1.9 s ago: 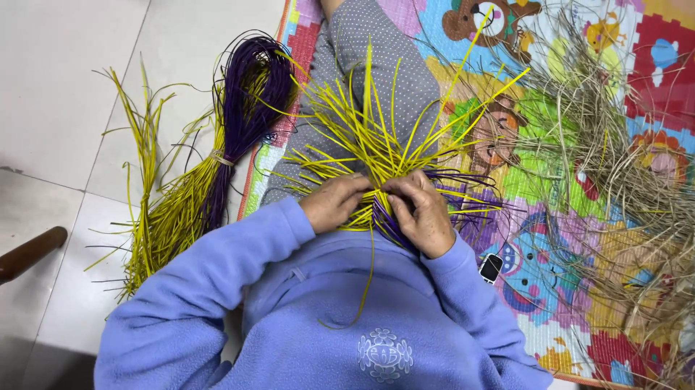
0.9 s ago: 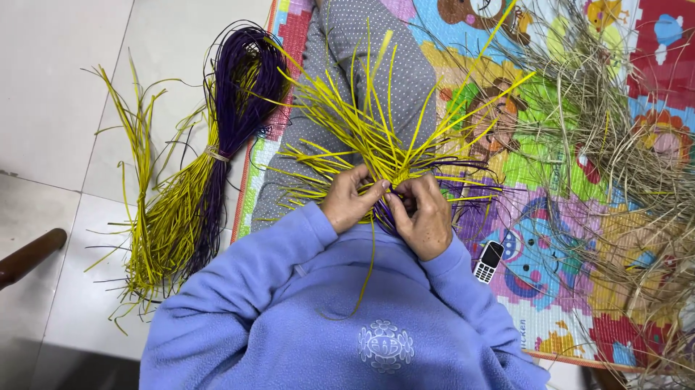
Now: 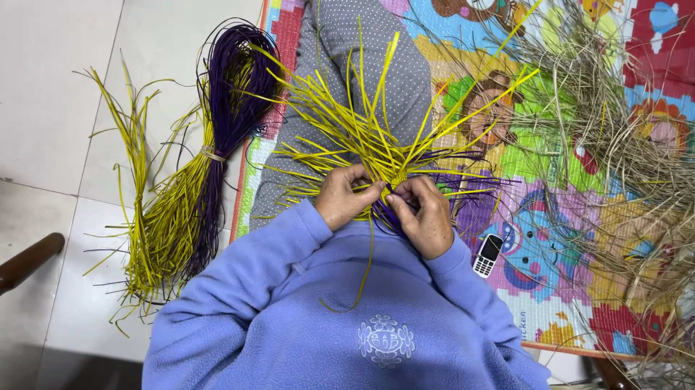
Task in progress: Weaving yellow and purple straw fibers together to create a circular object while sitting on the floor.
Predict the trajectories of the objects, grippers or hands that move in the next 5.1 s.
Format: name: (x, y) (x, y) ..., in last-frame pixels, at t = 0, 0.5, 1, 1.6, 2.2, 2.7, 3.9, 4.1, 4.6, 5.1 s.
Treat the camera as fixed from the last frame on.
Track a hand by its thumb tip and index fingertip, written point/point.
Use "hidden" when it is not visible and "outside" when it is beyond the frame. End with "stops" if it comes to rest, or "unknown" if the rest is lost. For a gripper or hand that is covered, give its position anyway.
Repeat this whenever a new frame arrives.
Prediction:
left hand: (381, 188)/(376, 187) (382, 190)/(377, 191) (387, 189)/(379, 190) (386, 190)/(384, 190) (392, 190)/(388, 189) (379, 179)/(377, 174) (380, 175)/(378, 171) (383, 178)/(380, 173) (384, 183)/(382, 180) (382, 181)/(381, 179)
right hand: (387, 198)/(398, 196) (399, 194)/(396, 204) (408, 211)/(399, 210) (403, 161)/(389, 159) (401, 166)/(388, 159) (396, 205)/(400, 201) (391, 212)/(393, 213) (391, 213)/(392, 215) (423, 168)/(423, 165) (425, 167)/(422, 164)

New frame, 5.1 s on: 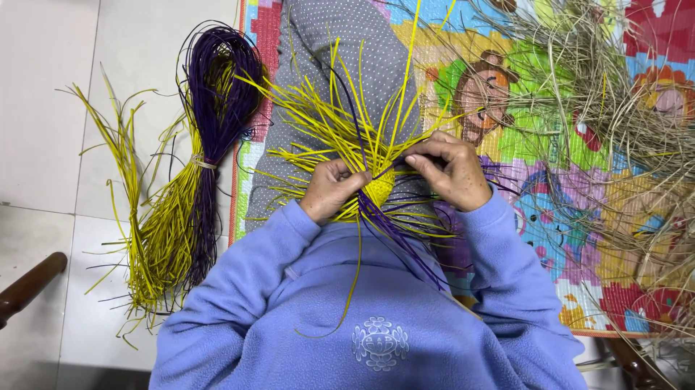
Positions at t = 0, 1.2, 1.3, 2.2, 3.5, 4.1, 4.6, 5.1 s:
yellow and purple woven straw piece: (376, 185) (343, 176) (343, 176) (351, 175) (358, 175) stops
left hand: (371, 176)/(370, 175) (330, 171)/(327, 171) (329, 170)/(326, 170) (339, 174)/(335, 174) (360, 177)/(343, 185) (349, 173)/(348, 181) (353, 173)/(351, 177) (344, 170)/(348, 178)
right hand: (411, 159)/(408, 156) outside outside (571, 173)/(590, 136) (367, 180)/(357, 166) (360, 184)/(356, 182) (361, 187)/(360, 180) (360, 179)/(365, 171)

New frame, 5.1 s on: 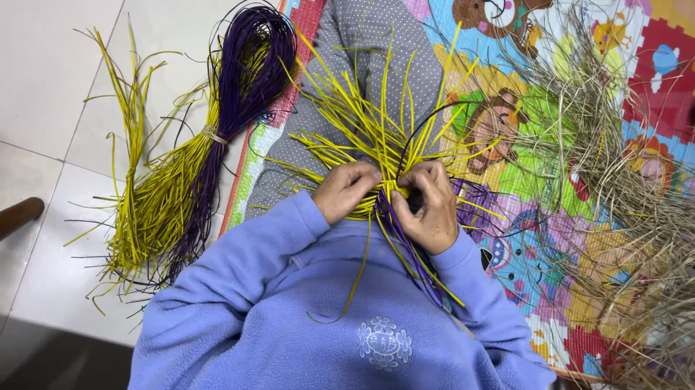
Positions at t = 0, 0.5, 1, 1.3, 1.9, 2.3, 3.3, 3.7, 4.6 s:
left hand: (376, 179)/(376, 187) (374, 181)/(376, 182) (377, 185)/(379, 186) (385, 191)/(382, 187) (380, 187)/(384, 186) (387, 192)/(383, 189) (394, 203)/(388, 201) (390, 185)/(385, 196) (372, 195)/(377, 188)
right hand: (393, 192)/(401, 186) (399, 206)/(400, 180) (394, 188)/(391, 184) (394, 184)/(391, 176) (394, 198)/(386, 198) (398, 178)/(393, 170) (406, 155)/(398, 154) (390, 204)/(403, 193) (395, 218)/(395, 208)

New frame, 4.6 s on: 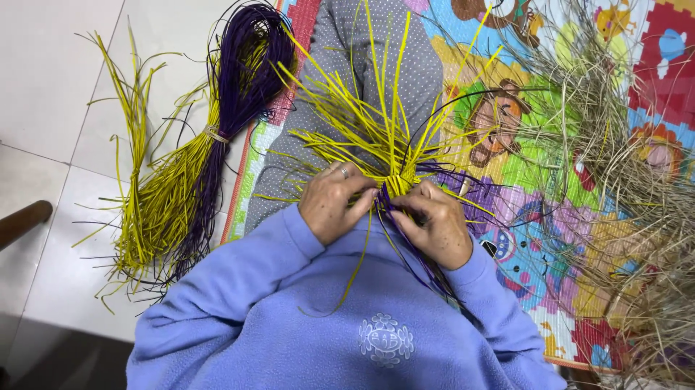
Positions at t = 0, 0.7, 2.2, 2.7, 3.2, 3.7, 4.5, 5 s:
left hand: (369, 194)/(374, 187) (373, 185)/(374, 181) (383, 193)/(382, 193) (384, 185)/(382, 176) (382, 188)/(382, 183) (386, 187)/(391, 184) (388, 187)/(392, 183) (381, 188)/(383, 188)
right hand: (393, 216)/(393, 206) (396, 215)/(398, 201) (485, 163)/(448, 153) (392, 198)/(395, 177) (397, 191)/(393, 178) (400, 187)/(389, 173) (399, 190)/(411, 184) (370, 222)/(356, 211)

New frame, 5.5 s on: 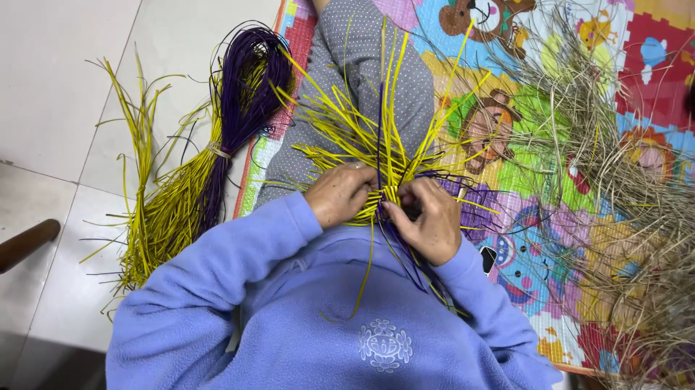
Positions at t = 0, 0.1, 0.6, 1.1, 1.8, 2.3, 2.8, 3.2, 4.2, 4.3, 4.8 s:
yellow and purple woven straw piece: (389, 194) (389, 192) (388, 193) (386, 188) (387, 188) (398, 196) (409, 200) (405, 202) (388, 192) stops
left hand: (363, 188)/(370, 190) (365, 183)/(376, 188) (371, 198)/(371, 198) (377, 195)/(381, 192) (382, 200)/(375, 199) (386, 204)/(383, 205) (402, 212)/(395, 214) (395, 205)/(388, 206) (373, 198)/(375, 194) (375, 196)/(376, 192) (377, 194)/(383, 189)
right hand: (386, 205)/(401, 197) (388, 201)/(403, 196) (389, 205)/(401, 195) (387, 195)/(386, 190) (383, 171)/(380, 168) (399, 218)/(396, 214) (407, 221)/(409, 221) (431, 255)/(428, 255) (387, 201)/(390, 189) (385, 200)/(386, 187) (392, 193)/(379, 182)

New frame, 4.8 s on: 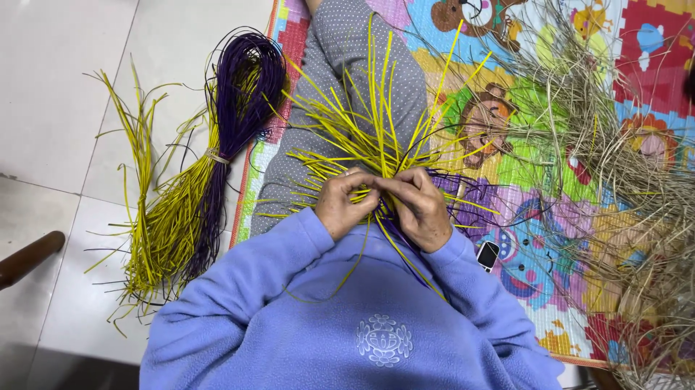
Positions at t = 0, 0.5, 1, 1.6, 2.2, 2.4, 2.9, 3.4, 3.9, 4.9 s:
yellow and purple woven straw piece: (386, 191) (390, 189) (389, 190) (381, 192) (379, 190) (377, 189) (375, 189) stops
left hand: (375, 193)/(381, 188) (377, 190)/(377, 187) (370, 191)/(371, 192) (366, 192)/(366, 191) (365, 192)/(366, 192) (367, 192)/(367, 193) (366, 194)/(368, 193) (363, 189)/(359, 188) (358, 192)/(359, 195) (363, 195)/(364, 193)
right hand: (390, 192)/(376, 181) (398, 197)/(399, 195) (322, 244)/(324, 243) (382, 199)/(387, 191) (379, 197)/(389, 171) (369, 197)/(367, 194) (375, 191)/(373, 187) (376, 188)/(375, 187) (373, 190)/(375, 183) (369, 193)/(371, 189)

